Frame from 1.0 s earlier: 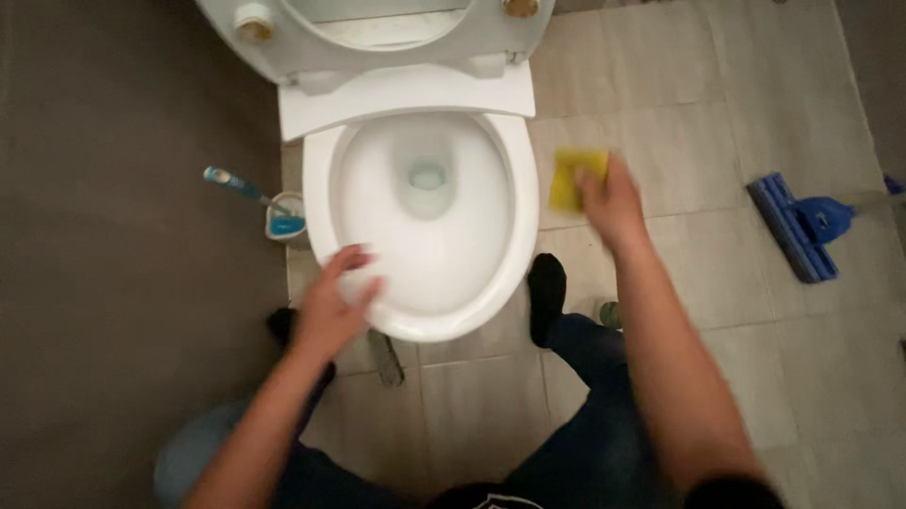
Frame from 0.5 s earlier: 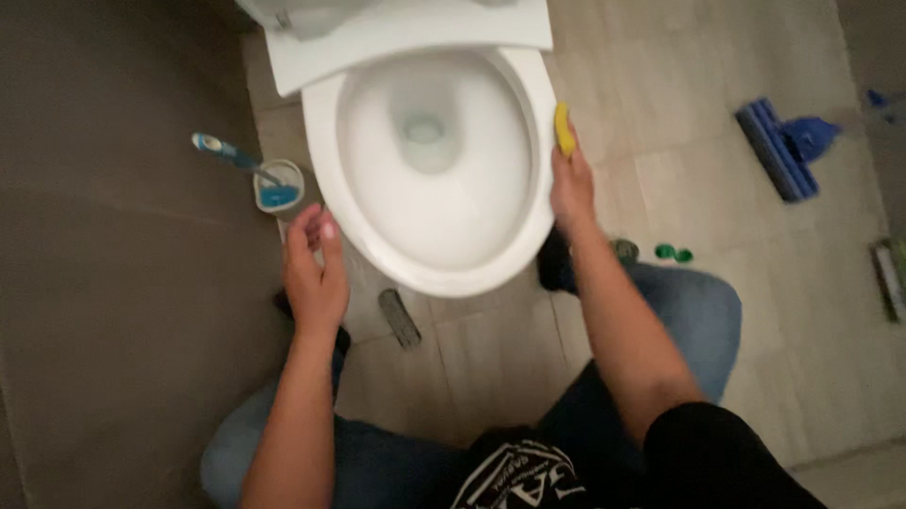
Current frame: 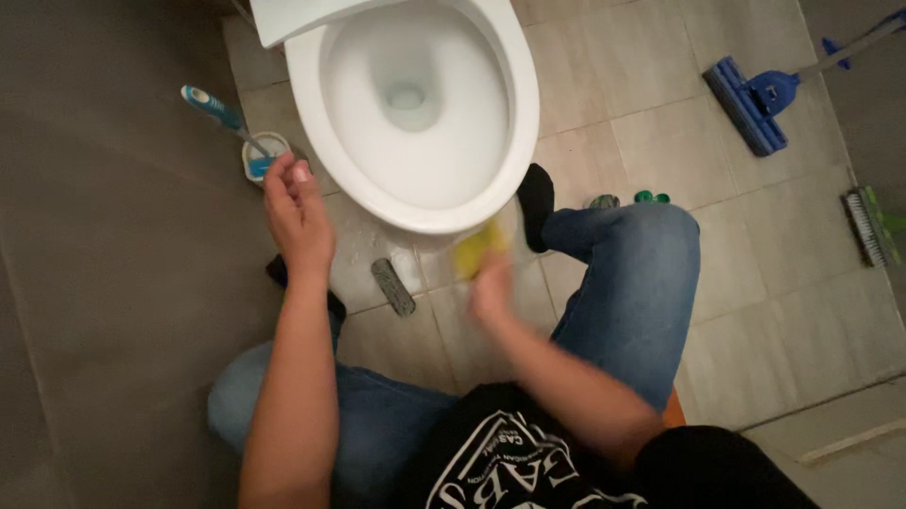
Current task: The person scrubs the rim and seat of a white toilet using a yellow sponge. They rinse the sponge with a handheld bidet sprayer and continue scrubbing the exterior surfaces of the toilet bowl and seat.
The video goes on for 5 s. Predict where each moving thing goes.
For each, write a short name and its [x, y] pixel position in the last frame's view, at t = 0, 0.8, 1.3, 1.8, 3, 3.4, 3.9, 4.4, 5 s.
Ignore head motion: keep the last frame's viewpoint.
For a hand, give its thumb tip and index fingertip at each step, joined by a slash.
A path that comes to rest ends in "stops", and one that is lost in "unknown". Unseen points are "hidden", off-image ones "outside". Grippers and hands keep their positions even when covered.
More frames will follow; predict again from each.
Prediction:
yellow sponge: [478, 249] [343, 231] [415, 217] [422, 243] [525, 193] [486, 193] [471, 264] [317, 187] [305, 142]
left hand: [302, 169]/[293, 154] [343, 229]/[346, 239] [451, 221]/[407, 195] [413, 259]/[411, 253] [506, 204]/[492, 200] [408, 202]/[378, 187] [446, 273]/[463, 218] [337, 193]/[300, 175] [324, 148]/[299, 144]
right hand: [493, 246]/[491, 238] [475, 219]/[472, 209] [604, 101]/[591, 90] [609, 100]/[596, 92] [528, 188]/[518, 189] [486, 214]/[492, 176] [479, 247]/[476, 232] [512, 171]/[513, 169] [509, 161]/[506, 159]

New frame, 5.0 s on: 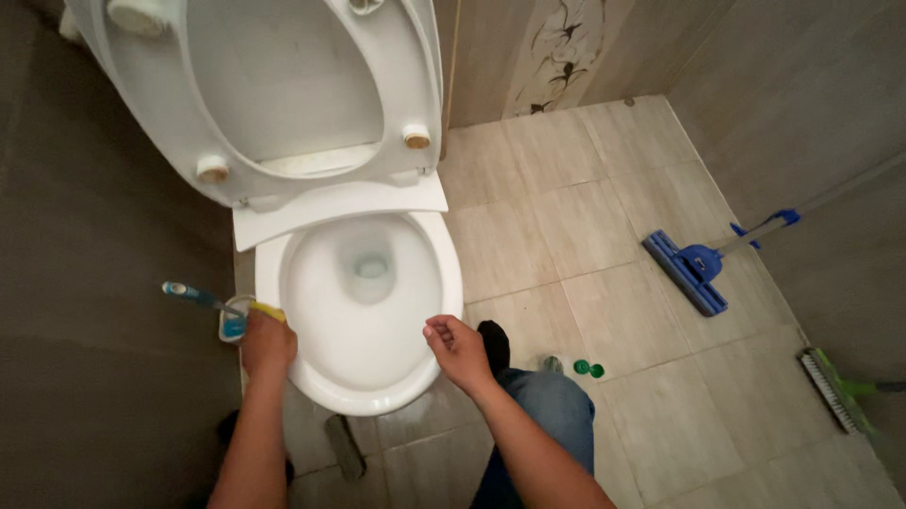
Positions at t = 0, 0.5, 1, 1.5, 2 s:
yellow sponge: [268, 314] [252, 293] [375, 405] [444, 399] [401, 385]
left hand: [283, 318]/[263, 315] [264, 289]/[248, 293] [373, 403]/[365, 394] [376, 465]/[361, 435] [319, 454]/[302, 431]
right hand: [427, 331]/[428, 326] [439, 323]/[436, 317] [415, 376]/[422, 349] [451, 396]/[453, 389] [403, 412]/[402, 377]

